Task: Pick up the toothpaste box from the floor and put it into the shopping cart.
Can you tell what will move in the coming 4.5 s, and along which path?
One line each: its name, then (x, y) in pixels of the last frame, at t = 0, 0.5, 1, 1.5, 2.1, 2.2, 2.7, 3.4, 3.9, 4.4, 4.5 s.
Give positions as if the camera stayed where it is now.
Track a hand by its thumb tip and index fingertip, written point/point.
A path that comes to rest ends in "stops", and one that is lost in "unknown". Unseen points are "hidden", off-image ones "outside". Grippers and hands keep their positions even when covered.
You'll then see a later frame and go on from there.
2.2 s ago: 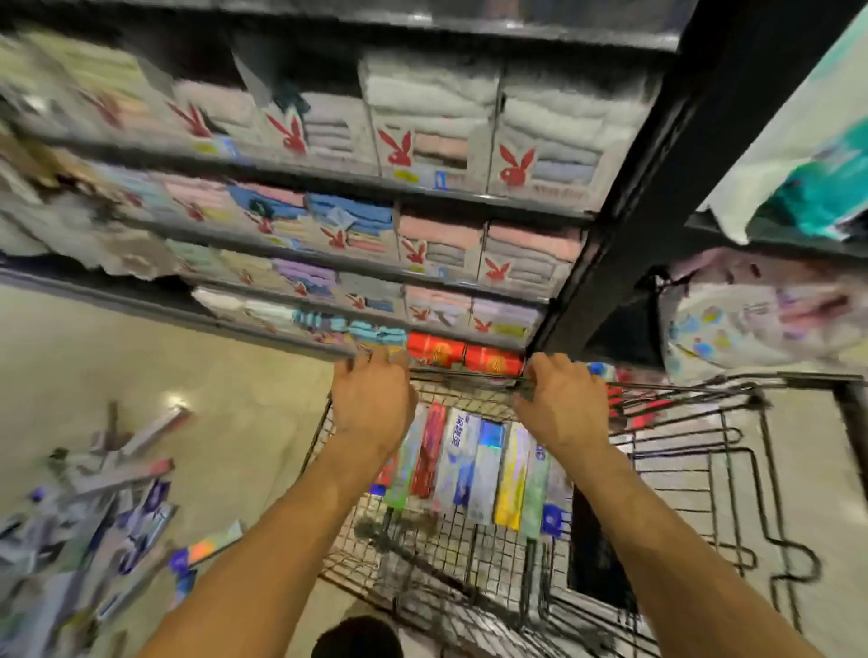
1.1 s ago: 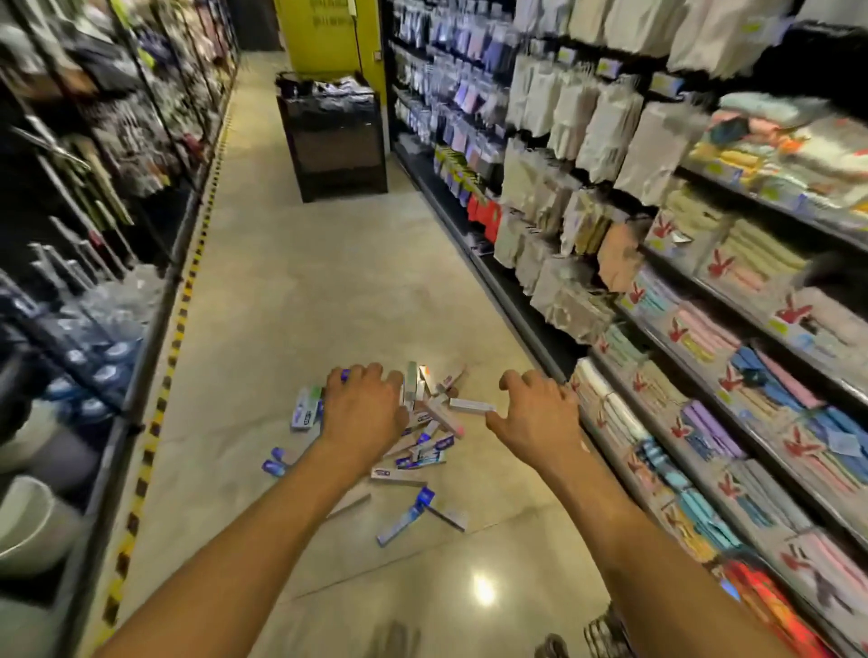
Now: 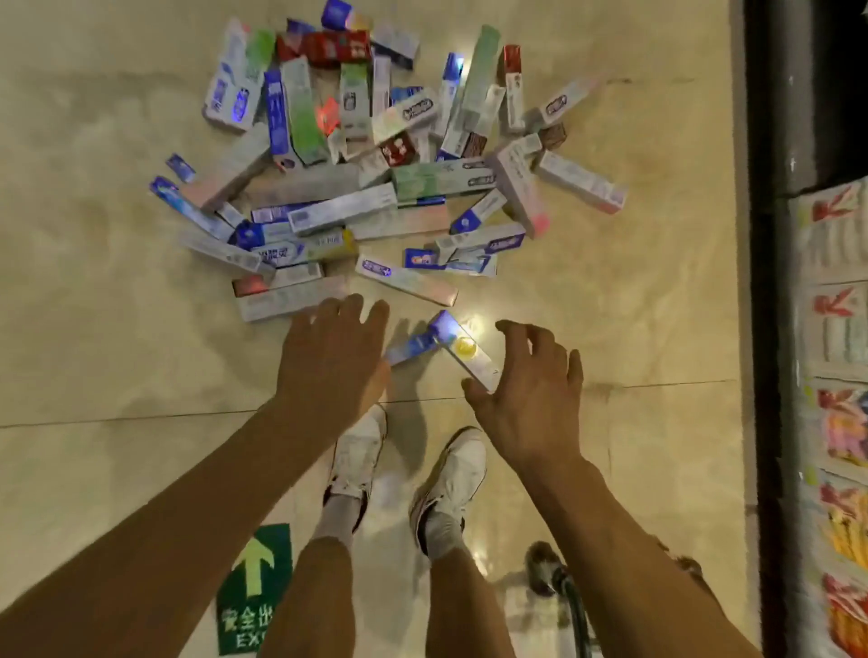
slim blue toothpaste box: (411, 349) (411, 349) (404, 344) (457, 297) hidden hidden hidden hidden outside outside outside
blue and silver toothpaste box with gold emblem: (468, 350) (468, 350) (462, 343) (587, 359) hidden hidden hidden hidden outside outside outside
left hand: (379, 356)/(375, 305) (394, 372)/(392, 348) (394, 363)/(390, 345) (462, 321)/(440, 284) unknown
right hand: (469, 383)/(502, 329) (451, 372)/(476, 335) (467, 365)/(477, 348) (585, 397)/(621, 380) unknown

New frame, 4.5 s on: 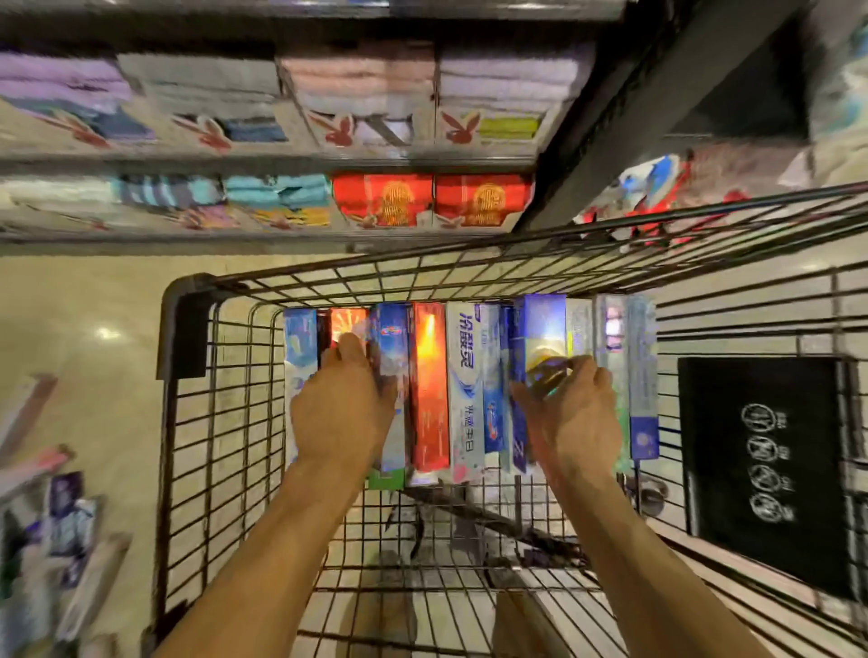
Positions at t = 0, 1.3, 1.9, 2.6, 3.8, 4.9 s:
white and navy toothpaste box: (63, 511) (63, 511) (63, 511) (63, 511) (52, 530) hidden

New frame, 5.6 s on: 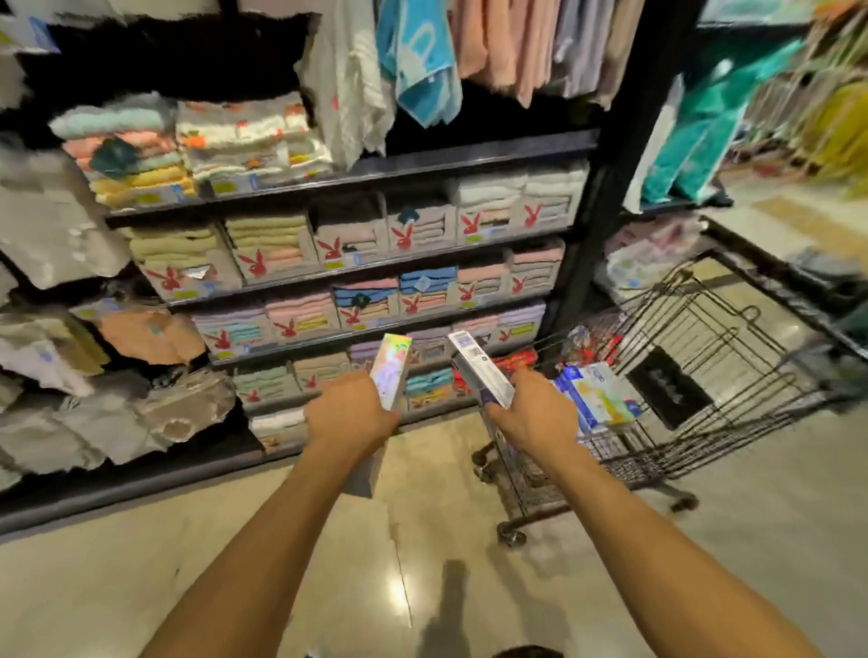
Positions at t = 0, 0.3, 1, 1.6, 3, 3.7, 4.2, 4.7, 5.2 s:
white and pink toothpaste box with purple logo: (377, 414) (517, 399) (601, 343) (576, 385) (582, 398) stops
white and navy toothpaste box: (486, 373) (616, 371) (695, 337) (639, 363) (630, 381) stops
left hand: (400, 412)/(368, 392) (543, 393)/(506, 373) (620, 347)/(582, 330) (586, 385)/(559, 376) (636, 279)/(610, 269) (458, 483)/(412, 512) outside outside outside
right hand: (486, 401)/(512, 392) (619, 397)/(646, 394) (697, 348)/(720, 350) (638, 366)/(652, 368) (664, 259)/(662, 250) (474, 376)/(450, 353) (283, 635)/(258, 601) outside/(204, 654) outside

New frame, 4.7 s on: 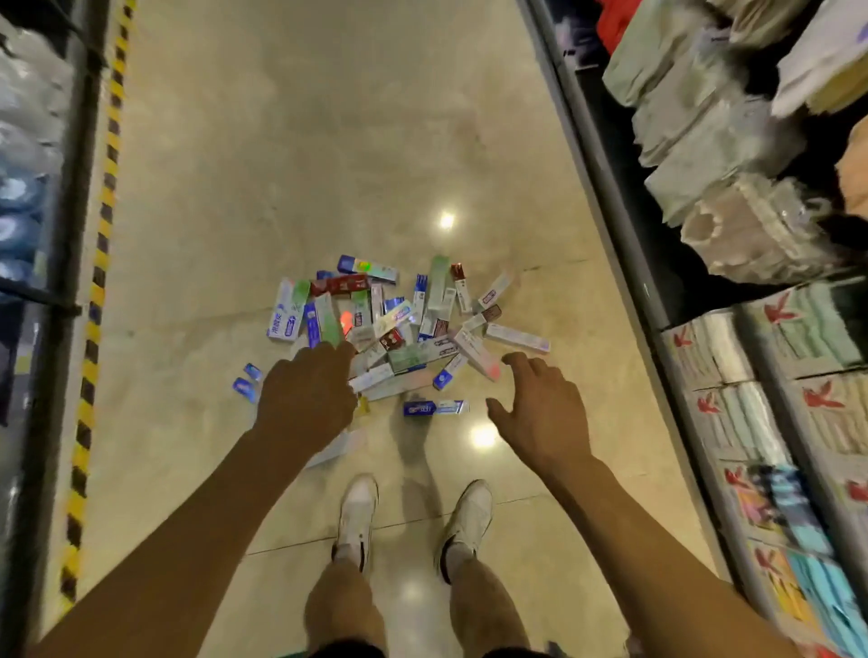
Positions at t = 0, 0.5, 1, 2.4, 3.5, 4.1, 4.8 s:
long white toothpaste box with barcode: (366, 380) (366, 380) (365, 382) (474, 260) hidden outside outside
blue Crest toothpaste box: (434, 407) (434, 407) (436, 409) (652, 287) hidden hidden outside
left hand: (345, 395)/(344, 357) (377, 390)/(375, 378) (362, 399)/(364, 380) (521, 263)/(480, 190) unknown
right hand: (487, 403)/(506, 366) (429, 416)/(441, 394) (438, 408)/(436, 399) (630, 289)/(703, 278) unknown

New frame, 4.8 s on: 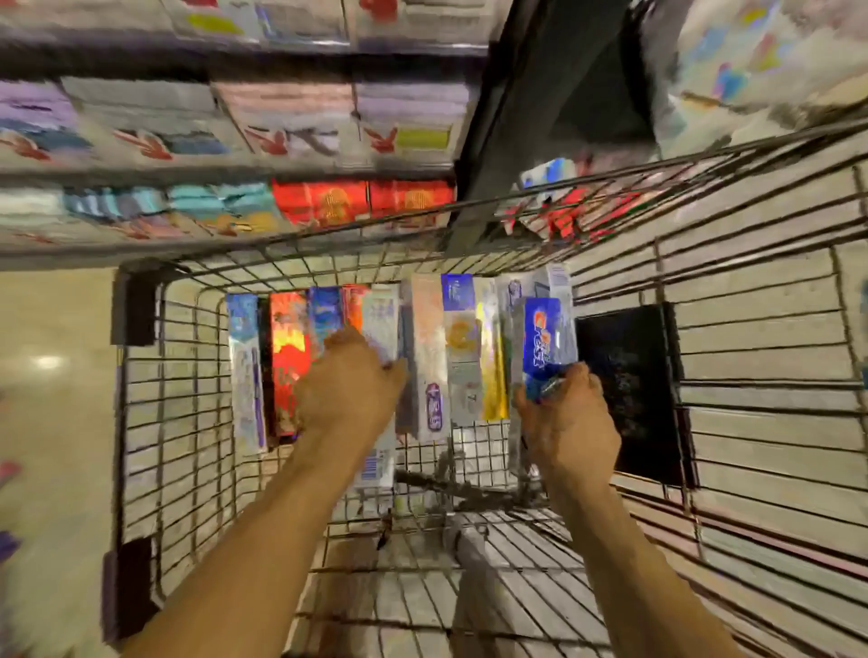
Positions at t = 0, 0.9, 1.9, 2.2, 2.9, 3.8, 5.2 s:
long white toothpaste box with barcode: (380, 384) (399, 361) stops
blue Crest toothpaste box: (541, 380) (530, 316) stops
left hand: (403, 358)/(354, 354) (413, 285)/(372, 261) unknown
right hand: (518, 381)/(556, 381) (587, 298)/(611, 278) unknown

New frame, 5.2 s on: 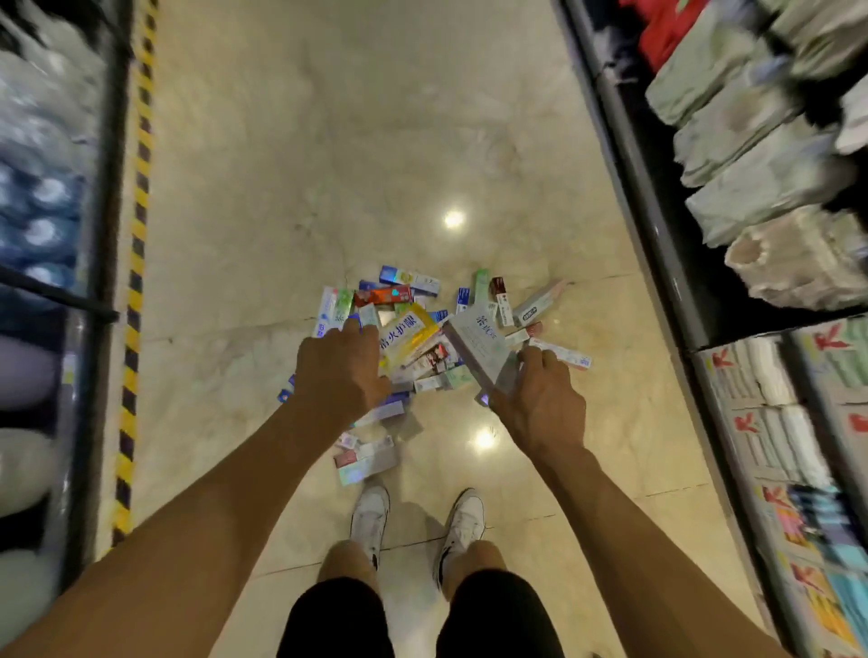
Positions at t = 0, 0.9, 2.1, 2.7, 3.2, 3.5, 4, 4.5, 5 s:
yellow and white toothpaste box: (384, 350) outside hidden outside outside outside outside hidden hidden
pale silver and peach toothpaste box: (491, 358) outside hidden outside outside outside outside hidden hidden
left hand: (390, 378)/(367, 345) outside unknown
right hand: (488, 394)/(518, 364) outside unknown

